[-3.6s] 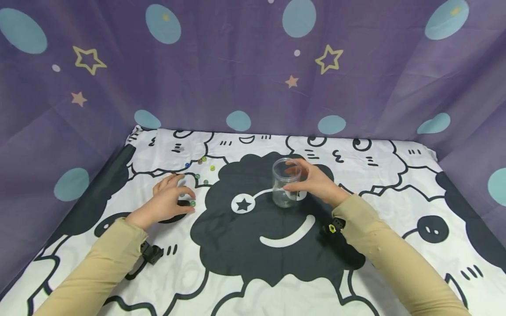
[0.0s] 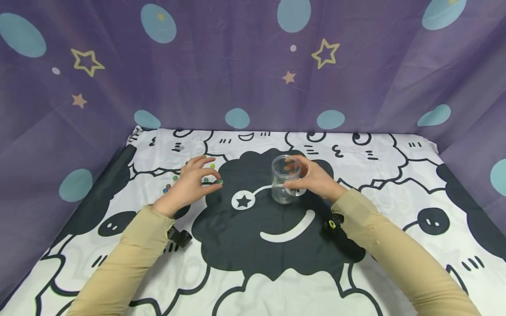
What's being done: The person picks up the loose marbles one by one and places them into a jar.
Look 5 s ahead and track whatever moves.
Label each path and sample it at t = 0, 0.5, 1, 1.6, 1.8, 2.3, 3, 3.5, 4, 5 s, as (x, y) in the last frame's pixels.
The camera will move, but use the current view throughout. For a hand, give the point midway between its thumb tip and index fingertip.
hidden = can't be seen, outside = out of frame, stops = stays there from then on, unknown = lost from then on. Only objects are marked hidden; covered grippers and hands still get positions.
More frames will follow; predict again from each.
green glass marble: (221, 181) (236, 175) (252, 169) (272, 160) (276, 160) (280, 161) (274, 191) stops
left hand: (214, 185) (230, 179) (246, 172) (267, 164) (271, 164) (274, 166) (272, 166) (265, 170) (260, 176) (244, 179)

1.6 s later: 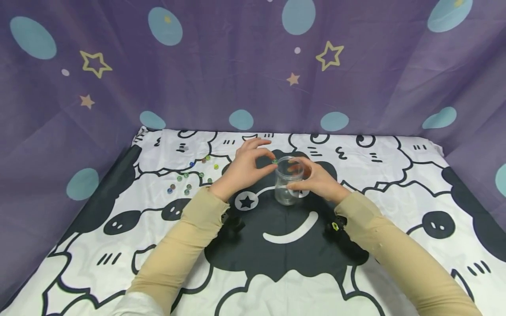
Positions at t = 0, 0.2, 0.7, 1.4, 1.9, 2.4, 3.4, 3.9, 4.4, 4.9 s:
green glass marble: (275, 162) (280, 161) (283, 162) (278, 193) stops
left hand: (270, 165) (275, 165) (278, 167) (275, 167) (269, 171) (264, 177) (248, 180) (229, 181) (210, 176) (192, 182)

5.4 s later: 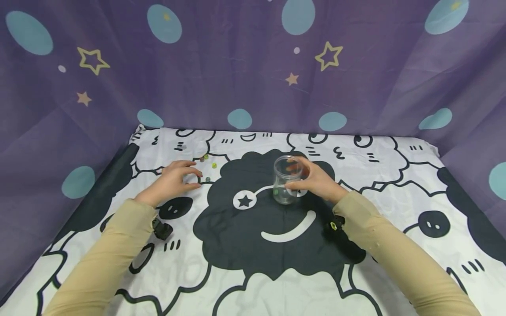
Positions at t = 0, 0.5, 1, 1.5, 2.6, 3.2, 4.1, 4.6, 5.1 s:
dark green glass marble: (208, 179) (208, 179) (208, 179) (208, 179) (209, 179) (208, 179) (210, 179) (214, 178) (220, 178)
left hand: (195, 182) (201, 178) (201, 180) (201, 182) (202, 182) (201, 182) (203, 180) (207, 180) (213, 180)

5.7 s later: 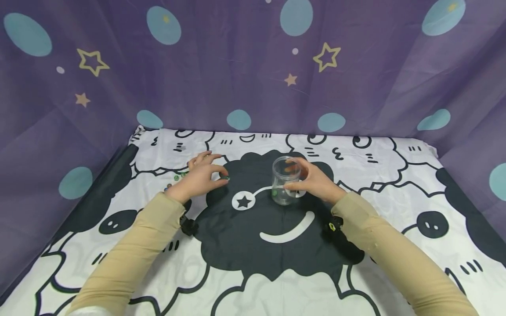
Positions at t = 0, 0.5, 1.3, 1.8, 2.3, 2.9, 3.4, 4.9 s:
dark green glass marble: (228, 178) (239, 176) (260, 169) (270, 164) (275, 180) (282, 200) hidden hidden
left hand: (221, 181) (232, 178) (254, 172) (265, 168) unknown

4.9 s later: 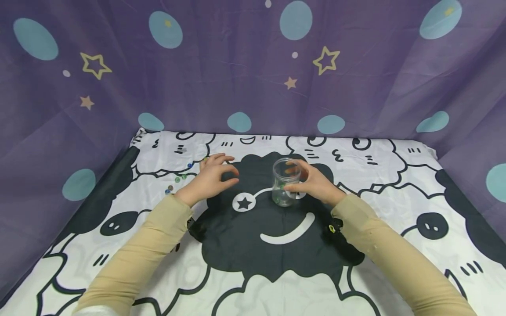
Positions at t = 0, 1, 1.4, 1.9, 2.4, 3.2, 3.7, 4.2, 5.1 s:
left hand: (232, 179) (211, 167) stops

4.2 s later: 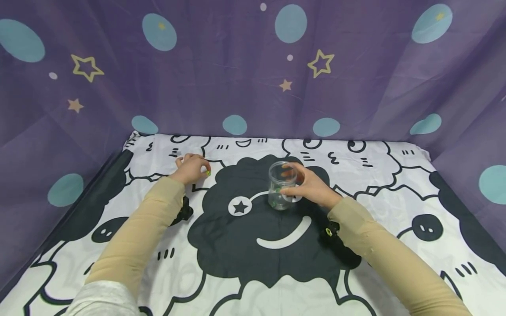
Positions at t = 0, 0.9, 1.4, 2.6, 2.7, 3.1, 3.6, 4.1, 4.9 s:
yellow-green glass marble: (208, 173) (211, 171) (214, 169) (231, 174) (233, 174) (237, 174) (245, 171) (258, 167) (271, 167)
left hand: (203, 173) (205, 174) (208, 172) (225, 177) (227, 177) (231, 177) (239, 174) (253, 170) (266, 170)

